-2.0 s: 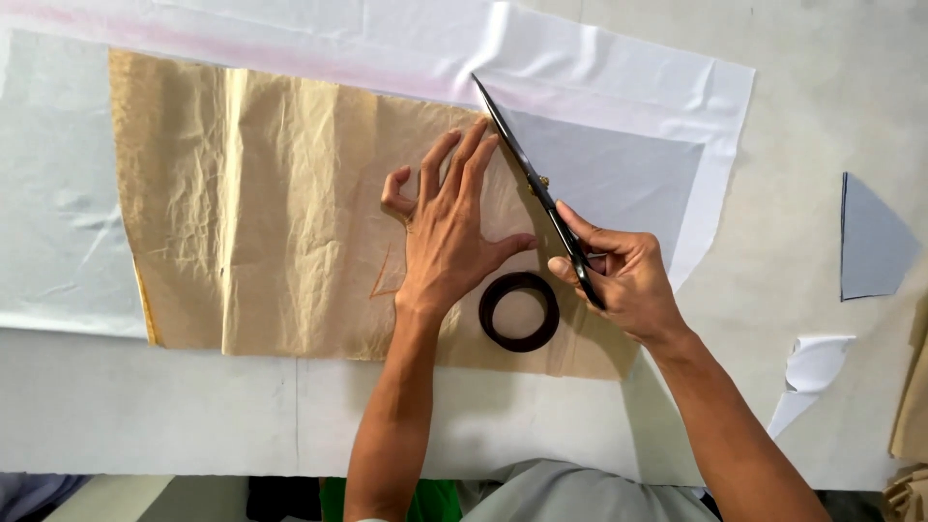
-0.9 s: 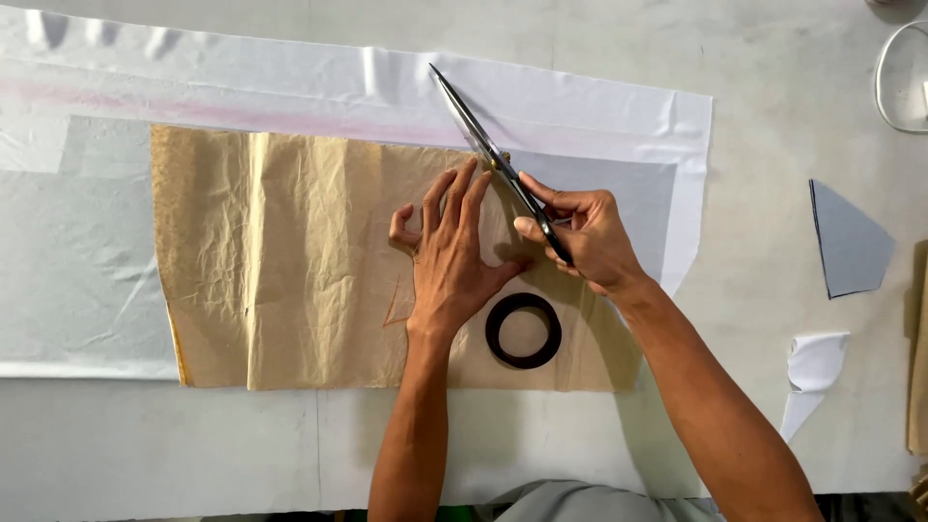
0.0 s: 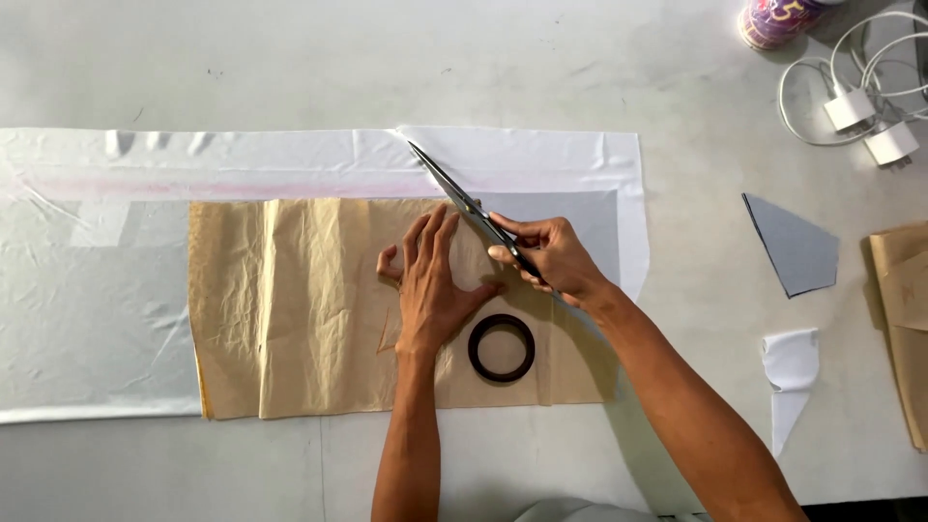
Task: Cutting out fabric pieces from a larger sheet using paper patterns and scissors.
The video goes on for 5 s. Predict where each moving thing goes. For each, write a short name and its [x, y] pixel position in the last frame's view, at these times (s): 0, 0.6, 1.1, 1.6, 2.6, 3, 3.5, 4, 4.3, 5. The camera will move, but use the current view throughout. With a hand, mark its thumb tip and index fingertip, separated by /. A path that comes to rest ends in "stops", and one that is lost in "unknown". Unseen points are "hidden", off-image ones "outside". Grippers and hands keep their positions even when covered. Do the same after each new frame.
black tailor's scissors: [473, 209] [447, 176] [688, 265] [690, 286] [677, 273] [684, 268] [566, 204] [540, 195] [532, 191] [510, 188]
brown paper pattern marked LM: [374, 309] [374, 309] [374, 309] [374, 309] [458, 325] [501, 362] [503, 397] stops
triangular grey and white fabric piece: [580, 207] [580, 207] [558, 215] [599, 191] [594, 175] stops
left hand: [505, 289]/[458, 217] [506, 290]/[459, 220] [583, 272]/[576, 225] [559, 222]/[533, 188] [519, 407]/[524, 387] [572, 459]/[572, 477] [300, 509]/[302, 519] [270, 484]/[294, 512] stops
right hand: [490, 255]/[489, 219] [462, 216]/[461, 180] [715, 321]/[709, 277] [732, 356]/[720, 300] [719, 337]/[706, 286] [747, 321]/[715, 276] [628, 223]/[589, 197] [610, 202]/[564, 189] [607, 197]/[558, 186] [573, 199]/[534, 186]

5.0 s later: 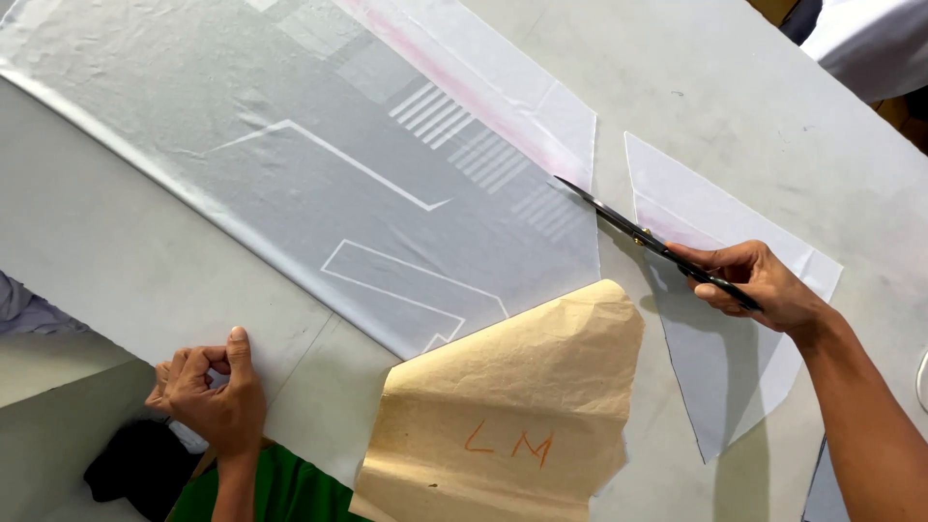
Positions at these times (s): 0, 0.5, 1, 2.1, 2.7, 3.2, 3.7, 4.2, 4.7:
black tailor's scissors: [642, 236] [641, 234] [620, 216] [581, 179] [566, 167] [554, 162] [540, 147] [517, 134] [505, 124]
left hand: [234, 332]/[237, 371] [236, 332]/[238, 373] [239, 331]/[242, 371] [245, 326]/[249, 367] [248, 326]/[250, 364] stops
right hand: [696, 291]/[665, 251] [696, 292]/[663, 247] [669, 274]/[644, 228] [640, 229]/[606, 192] [623, 217]/[589, 179] [609, 214]/[577, 172] [584, 198]/[563, 159] [563, 183]/[540, 144] [555, 171]/[527, 135]

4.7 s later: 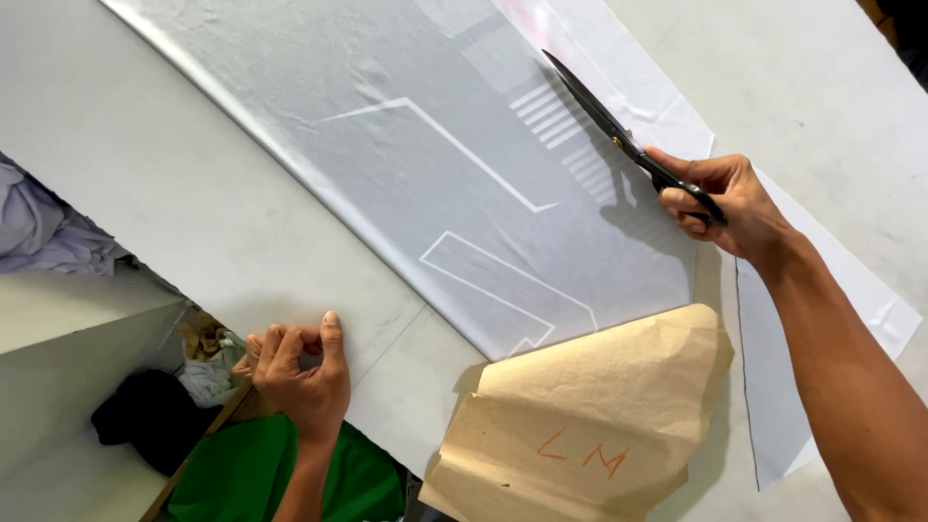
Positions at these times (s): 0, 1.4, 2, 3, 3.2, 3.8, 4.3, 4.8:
black tailor's scissors: [622, 139] [577, 85] [562, 63] [523, 24] [521, 24] [500, 3] [617, 164] outside
left hand: [329, 315]/[331, 351] [326, 315]/[327, 353] [329, 311]/[329, 348] [325, 313]/[325, 353] [328, 315]/[327, 355] [327, 314]/[326, 353] [331, 328]/[333, 357] [340, 308]/[339, 322]
right hand: [670, 197]/[643, 154] [619, 144]/[600, 101] [608, 122]/[586, 79] [563, 77]/[547, 37] [562, 79]/[546, 40] [537, 66]/[524, 18] [654, 241]/[650, 184] outside

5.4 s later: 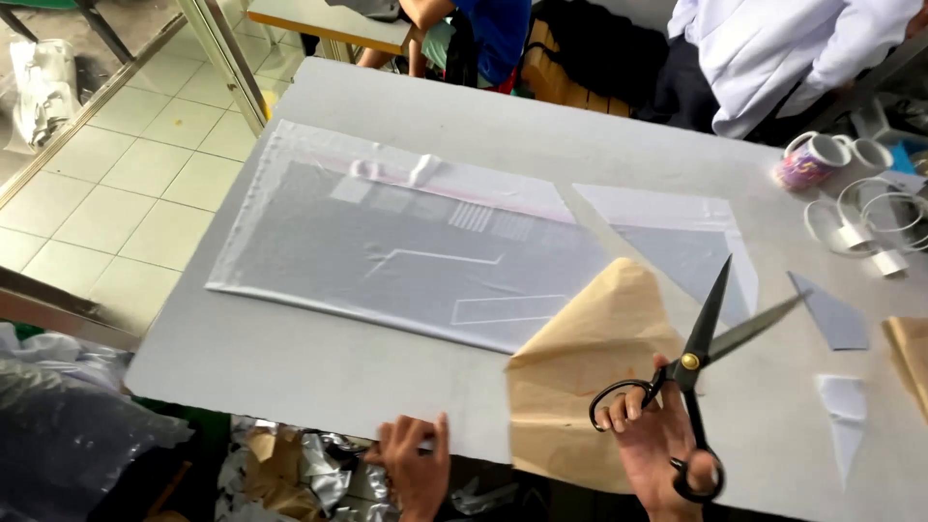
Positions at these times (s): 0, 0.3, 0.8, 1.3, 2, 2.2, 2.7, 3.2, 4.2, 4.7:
black tailor's scissors: [690, 362] [574, 377] [490, 345] [512, 322] [553, 278] [521, 251] [442, 204] [418, 188] stops
left hand: [446, 419]/[437, 439] [435, 451]/[414, 472] [427, 463]/[400, 479] [398, 457]/[376, 474] [327, 470]/[357, 452] [273, 438]/[278, 426] [138, 360]/[124, 364] [142, 348]/[153, 364] stops
right hand: [709, 461]/[656, 357] [559, 442]/[562, 380] [481, 413]/[485, 353] [507, 386]/[503, 335] [537, 338]/[558, 292] [523, 305]/[533, 262] [461, 229]/[459, 210] [436, 208]/[431, 195] [448, 193]/[436, 186] [443, 198]/[433, 193]

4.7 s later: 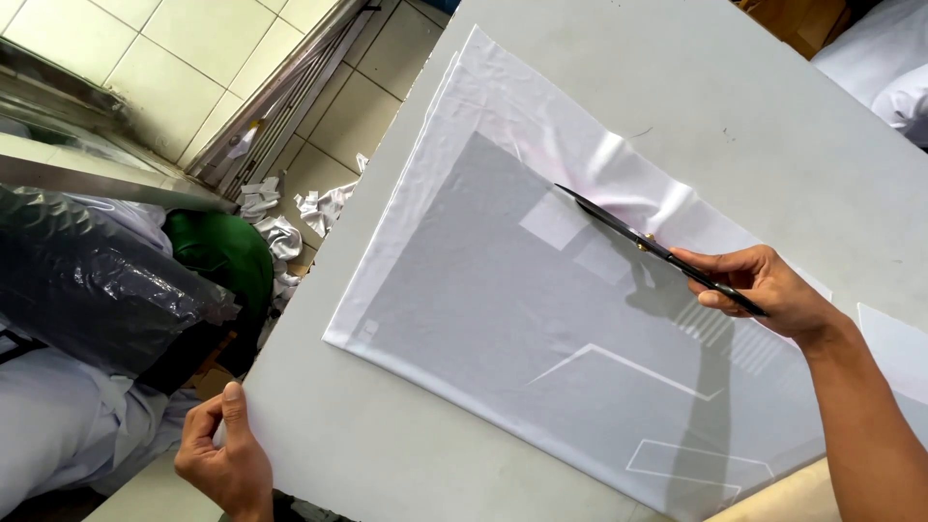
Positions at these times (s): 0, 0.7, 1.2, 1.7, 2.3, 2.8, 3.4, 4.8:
black tailor's scissors: [647, 244] [632, 233] [619, 223] [608, 209] [589, 194] [584, 183] [566, 165] [650, 425]
left hand: [231, 385]/[241, 398] [231, 385]/[244, 398] [231, 387]/[243, 399] [233, 385]/[245, 398] [237, 385]/[247, 396] [239, 382]/[251, 393] [243, 381]/[254, 391] [356, 175]/[340, 158]
right hand: [699, 299]/[669, 256] [681, 289]/[657, 244] [670, 277]/[642, 234] [660, 264]/[631, 221] [643, 248]/[615, 205] [635, 236]/[606, 194] [626, 215]/[590, 176] [622, 518]/[668, 445]

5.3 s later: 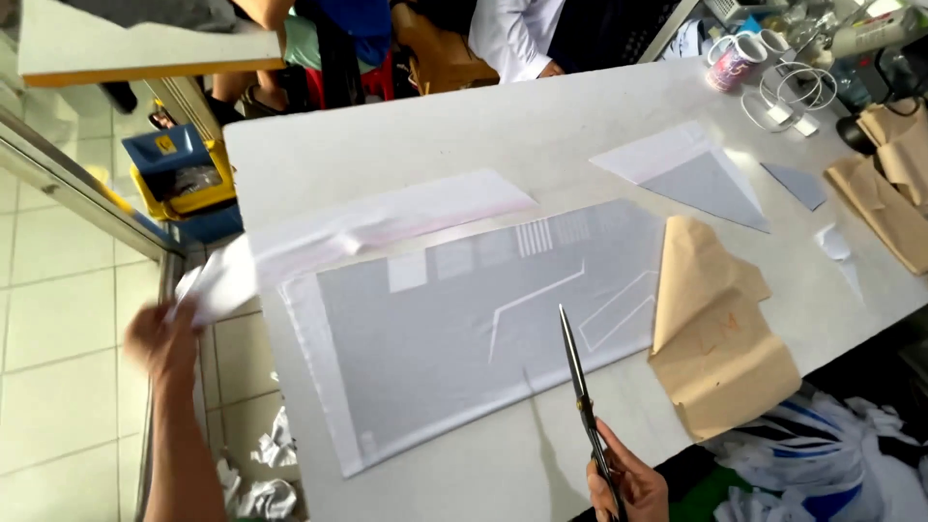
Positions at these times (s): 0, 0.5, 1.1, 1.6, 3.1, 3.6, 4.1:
black tailor's scissors: [584, 406] [547, 461] outside outside outside outside [362, 507]
right hand: [592, 478]/[603, 426] outside/[568, 480] outside outside outside outside outside

